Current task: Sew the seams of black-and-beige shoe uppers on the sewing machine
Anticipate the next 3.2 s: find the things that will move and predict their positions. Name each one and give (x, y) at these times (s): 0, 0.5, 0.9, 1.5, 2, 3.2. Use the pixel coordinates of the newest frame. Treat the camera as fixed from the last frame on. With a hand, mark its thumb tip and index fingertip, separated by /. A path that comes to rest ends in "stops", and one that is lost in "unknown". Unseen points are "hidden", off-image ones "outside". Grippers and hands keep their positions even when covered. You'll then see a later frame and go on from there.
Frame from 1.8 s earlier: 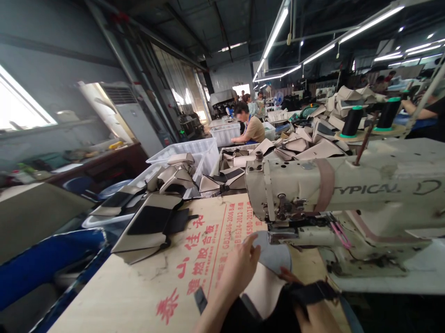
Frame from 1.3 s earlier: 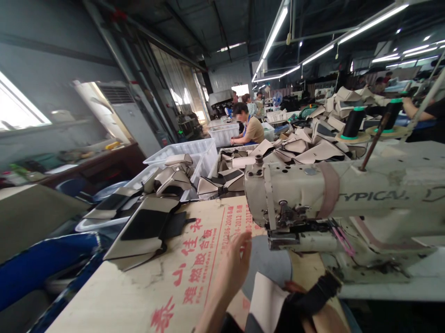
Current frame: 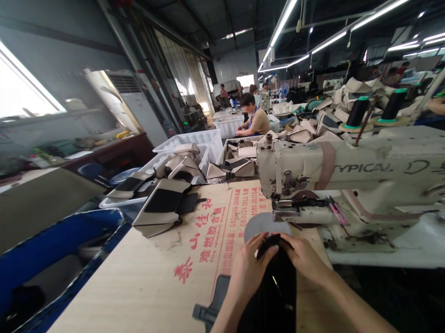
black-and-beige shoe upper with strap: (268, 291) (269, 284) (261, 266) (263, 262) (263, 270) (256, 269)
left hand: (275, 247)/(271, 233) (270, 255)/(270, 238) (271, 240)/(276, 235) (280, 226)/(276, 226) (278, 227)/(278, 229) (261, 239)/(263, 246)
right hand: (282, 243)/(270, 235) (277, 248)/(280, 248) (281, 236)/(280, 237) (282, 238)/(288, 245) (283, 233)/(285, 236) (283, 226)/(283, 231)

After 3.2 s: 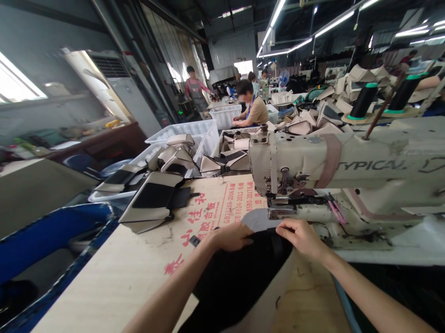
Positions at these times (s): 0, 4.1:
black-and-beige shoe upper with strap: (247, 277) (223, 209)
left hand: (253, 243)/(255, 251) (258, 199)/(258, 198)
right hand: (277, 229)/(277, 235) (414, 231)/(423, 210)

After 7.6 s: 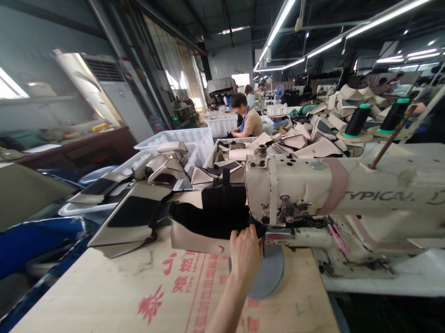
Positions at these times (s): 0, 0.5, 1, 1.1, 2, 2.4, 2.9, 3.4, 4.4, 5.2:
black-and-beige shoe upper with strap: (214, 222) (207, 214) (177, 308) (179, 313) (221, 255) (222, 271) outside outside outside outside
left hand: (257, 239)/(255, 231) (229, 237)/(226, 221) (219, 287)/(218, 273) (217, 294)/(220, 277) (218, 240)/(228, 221) (229, 281)/(239, 268) unknown

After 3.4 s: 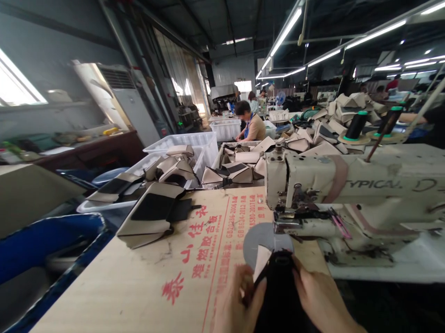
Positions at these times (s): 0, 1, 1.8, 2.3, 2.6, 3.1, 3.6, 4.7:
black-and-beige shoe upper with strap: (278, 296) (286, 293) (289, 292) (292, 298) (292, 297) (290, 295) (291, 294) (297, 297)
left hand: (260, 284)/(253, 281) (272, 262)/(280, 259) (273, 265)/(284, 249) (272, 264)/(277, 255) (275, 262)/(286, 248) (276, 253)/(281, 254) (274, 248)/(277, 246) (276, 243)/(278, 242)
right hand: (301, 275)/(288, 251) (290, 263)/(281, 263) (291, 261)/(296, 267) (291, 261)/(295, 268) (292, 261)/(294, 267) (290, 255)/(286, 251) (288, 249)/(281, 252) (290, 245)/(281, 243)

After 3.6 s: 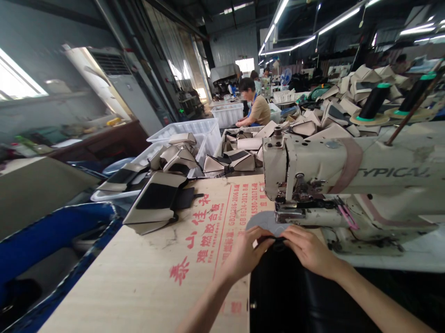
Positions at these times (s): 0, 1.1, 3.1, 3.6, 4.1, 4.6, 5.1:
black-and-beige shoe upper with strap: (289, 291) (294, 294) (251, 259) (252, 250) (244, 250) (244, 254) (247, 250)
left hand: (272, 243)/(275, 241) (274, 238)/(277, 236) (285, 211)/(266, 215) (274, 206)/(270, 216) (274, 209)/(268, 217) (273, 206)/(267, 217) (273, 205)/(266, 216)
right hand: (287, 244)/(280, 246) (289, 239)/(279, 237) (281, 218)/(277, 220) (280, 210)/(275, 212) (278, 212)/(275, 211) (279, 210)/(275, 219) (430, 229)/(433, 210)

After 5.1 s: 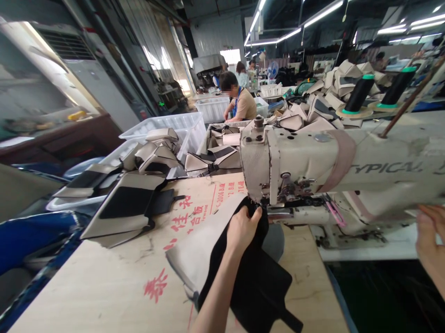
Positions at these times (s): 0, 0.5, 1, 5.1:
black-and-beige shoe upper with strap: (229, 264) (230, 265) (231, 263) (205, 304)
left hand: (258, 209)/(252, 221) (258, 212)/(250, 224) (258, 206)/(252, 218) (210, 286)/(209, 281)
right hand: (419, 228)/(421, 208) (389, 236)/(378, 227) (267, 219)/(269, 232) (294, 268)/(285, 243)

